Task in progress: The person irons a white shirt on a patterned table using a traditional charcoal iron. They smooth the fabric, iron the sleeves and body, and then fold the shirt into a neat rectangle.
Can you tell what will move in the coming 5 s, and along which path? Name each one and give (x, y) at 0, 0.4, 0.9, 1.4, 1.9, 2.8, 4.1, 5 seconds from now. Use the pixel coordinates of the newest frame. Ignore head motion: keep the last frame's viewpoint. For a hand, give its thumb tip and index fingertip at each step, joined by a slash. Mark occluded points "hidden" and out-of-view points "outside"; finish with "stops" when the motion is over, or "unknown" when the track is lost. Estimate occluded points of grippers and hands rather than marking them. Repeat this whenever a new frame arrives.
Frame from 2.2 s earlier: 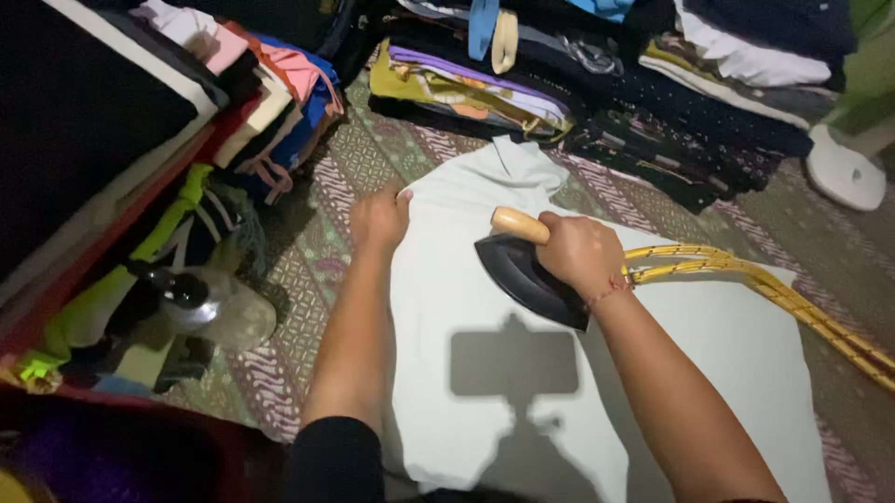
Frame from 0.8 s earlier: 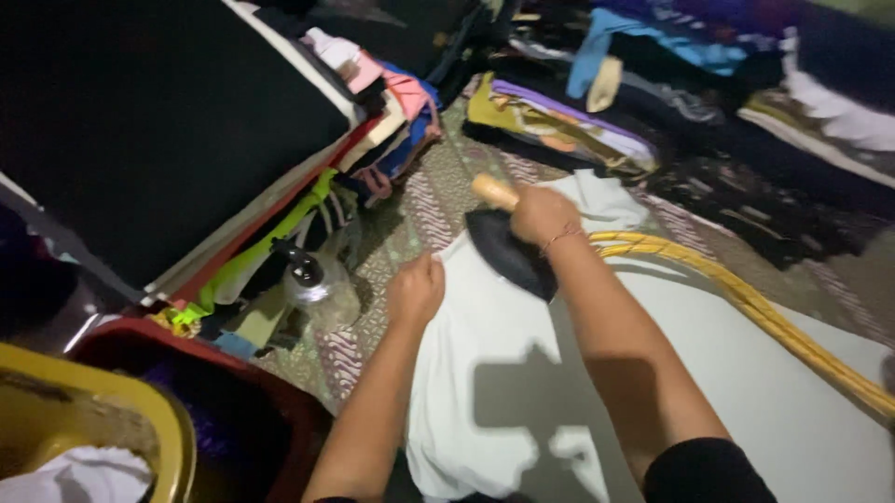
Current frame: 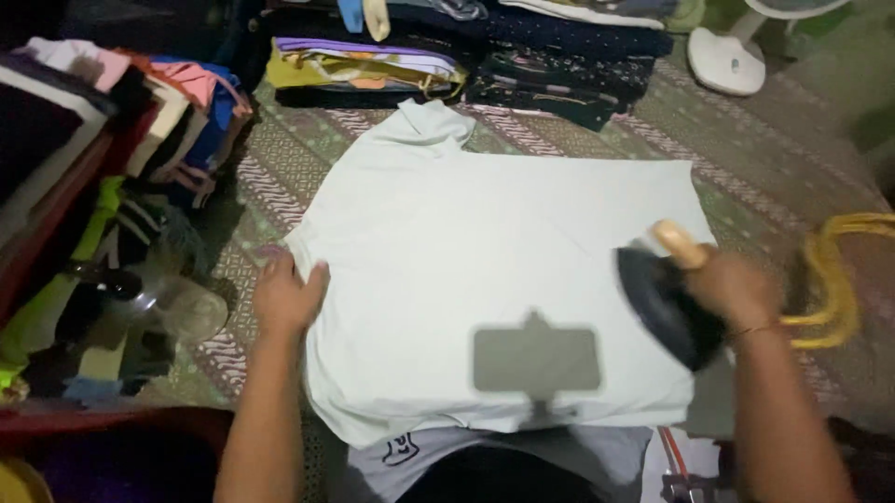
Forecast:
black iron with wooden handle: (674, 296) (663, 305) (480, 316) (572, 356) (699, 229) (688, 242) (581, 219) (768, 202)
left hand: (321, 267)/(293, 262) (305, 305)/(288, 319) (297, 292)/(282, 308) (349, 296)/(319, 266) (495, 324)/(468, 281) (493, 315)/(468, 273) (473, 310)/(471, 286) (482, 301)/(479, 284)
right hand: (687, 272)/(698, 262) (694, 306)/(685, 281) (448, 308)/(448, 297) (513, 356)/(519, 352) (709, 227)/(701, 217) (696, 228)/(685, 220) (589, 193)/(576, 183) (783, 174)/(793, 158)

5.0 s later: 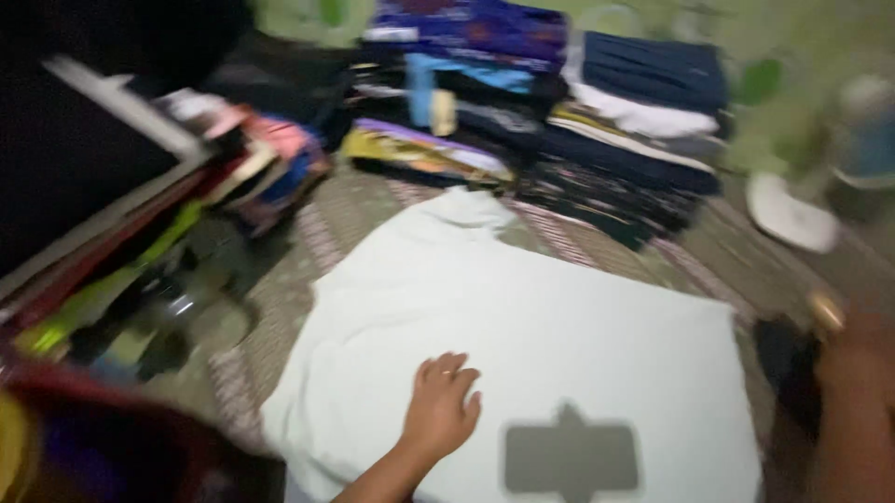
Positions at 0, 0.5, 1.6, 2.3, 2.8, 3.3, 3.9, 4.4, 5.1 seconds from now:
white T-shirt: (517, 370) (491, 387) (530, 409) (528, 465) (544, 458) (530, 442) (523, 435) (528, 430) (497, 428)
black iron with wooden handle: (804, 363) (806, 368) (806, 368) (806, 368) (806, 368) (806, 368) (806, 368) (795, 341) (633, 309)
left hand: (475, 396)/(476, 377) (393, 331)/(387, 310) (371, 336)/(368, 313) (449, 334)/(472, 301) (457, 316)/(471, 296) (470, 289)/(469, 281) (468, 270)/(463, 258) (403, 346)/(388, 351) (392, 356)/(381, 362)
right hand: (837, 333)/(848, 318) (698, 419)/(720, 414) (572, 313)/(580, 300) (523, 350)/(538, 325) (529, 350)/(537, 342) (554, 333)/(560, 329) (533, 323)/(544, 312) (804, 323)/(855, 323) (670, 290)/(678, 278)

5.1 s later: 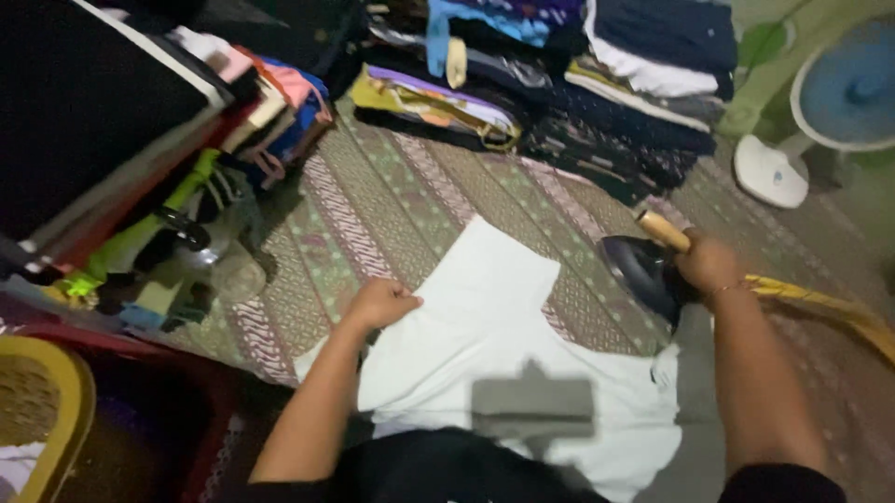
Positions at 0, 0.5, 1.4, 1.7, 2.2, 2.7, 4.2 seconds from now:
white T-shirt: (517, 370) (499, 366) (510, 365) (507, 361) (512, 370) (518, 364) (510, 353)
black iron with wooden handle: (650, 268) (491, 266) (519, 286) (472, 280) (428, 267) (528, 274) (518, 265)
left hand: (414, 304)/(402, 310) (408, 307)/(402, 310) (411, 316)/(406, 300) (409, 317)/(397, 306) (404, 321)/(387, 317) (402, 334)/(394, 341) (414, 319)/(402, 328)
right hand: (677, 256)/(684, 246) (502, 242)/(505, 241) (538, 273)/(544, 267) (476, 273)/(482, 260) (429, 245)/(426, 237) (541, 254)/(547, 250) (532, 242)/(537, 239)

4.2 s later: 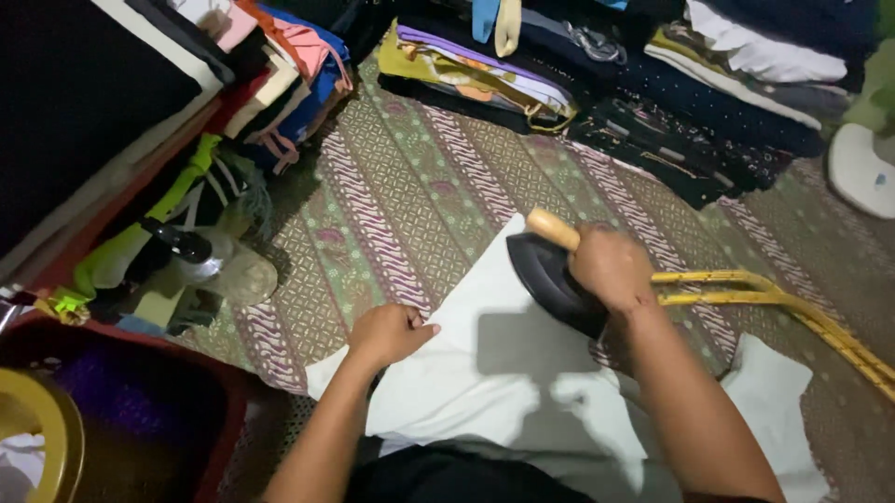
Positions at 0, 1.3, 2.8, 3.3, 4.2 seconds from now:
black iron with wooden handle: (557, 274) (474, 255) (512, 310) (467, 273) (528, 240)
right hand: (577, 247)/(583, 242) (482, 224)/(486, 225) (485, 278)/(485, 270) (468, 250)/(471, 245) (541, 211)/(545, 211)

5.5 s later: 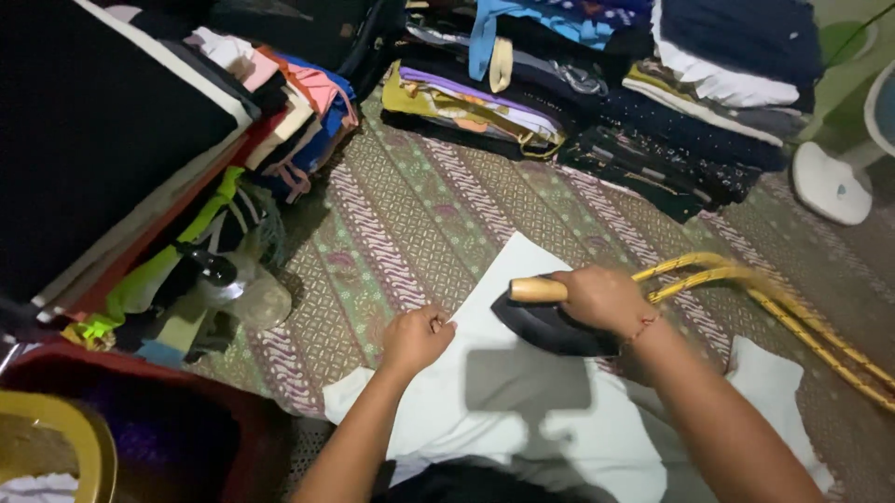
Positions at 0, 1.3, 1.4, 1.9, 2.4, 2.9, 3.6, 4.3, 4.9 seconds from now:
white T-shirt: (552, 405) (523, 392) (525, 396) (532, 395) (537, 398) (571, 418) (560, 414) (555, 414) (562, 418)
black iron with wooden handle: (552, 314) (518, 315) (517, 324) (515, 327) (529, 335) (535, 336) (597, 324) (554, 265) (538, 338)
left hand: (448, 330)/(443, 330) (436, 328)/(433, 331) (436, 328)/(436, 330) (434, 324)/(432, 327) (435, 347)/(427, 335) (436, 340)/(424, 332) (448, 338)/(434, 336) (446, 339)/(436, 338) (426, 339)/(416, 333)
right hand: (568, 299)/(560, 290) (539, 301)/(509, 285) (538, 310)/(534, 307) (527, 303)/(508, 293) (524, 306)/(516, 301) (511, 302)/(504, 293) (593, 281)/(594, 280) (560, 234)/(559, 238) (515, 312)/(507, 306)

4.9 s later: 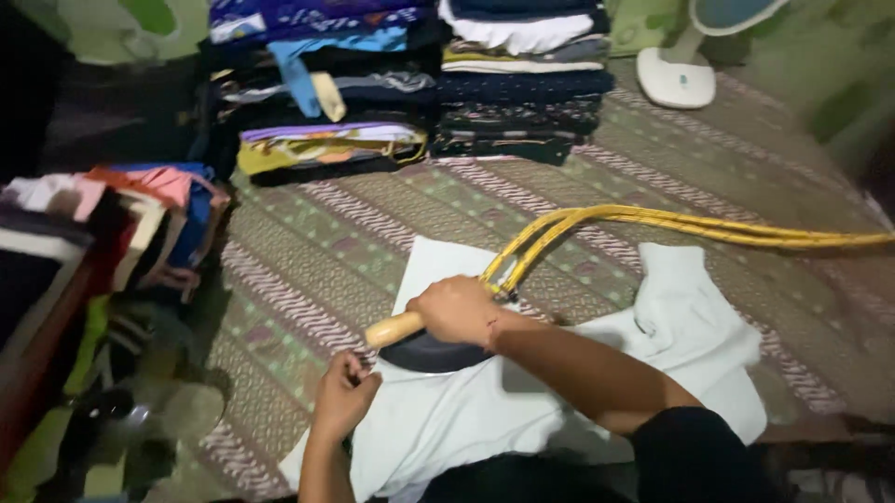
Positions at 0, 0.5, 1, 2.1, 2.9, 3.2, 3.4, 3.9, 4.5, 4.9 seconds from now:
white T-shirt: (524, 391) (529, 383) (510, 377) (473, 257) (490, 281) (497, 213) (507, 219) (502, 208) (493, 256) (487, 259)
black iron with wooden handle: (431, 340) (528, 244) (695, 216) (732, 239) stops
left hand: (373, 378)/(360, 377) (373, 374)/(367, 367) (380, 371)/(382, 367) (345, 150)/(329, 112) (389, 278)/(369, 275) (385, 241)/(377, 245) (428, 271)/(394, 261) (440, 283)/(417, 269) (438, 361)/(418, 333) (442, 364)/(395, 328)
right hand: (431, 318)/(425, 316) (527, 227)/(524, 219) (716, 194)/(729, 188) (584, 166)/(604, 117) (580, 308)/(584, 313) (589, 236)/(590, 230) (526, 310)/(527, 279) (506, 252)/(511, 252) (541, 363)/(539, 333) (642, 285)/(668, 254)

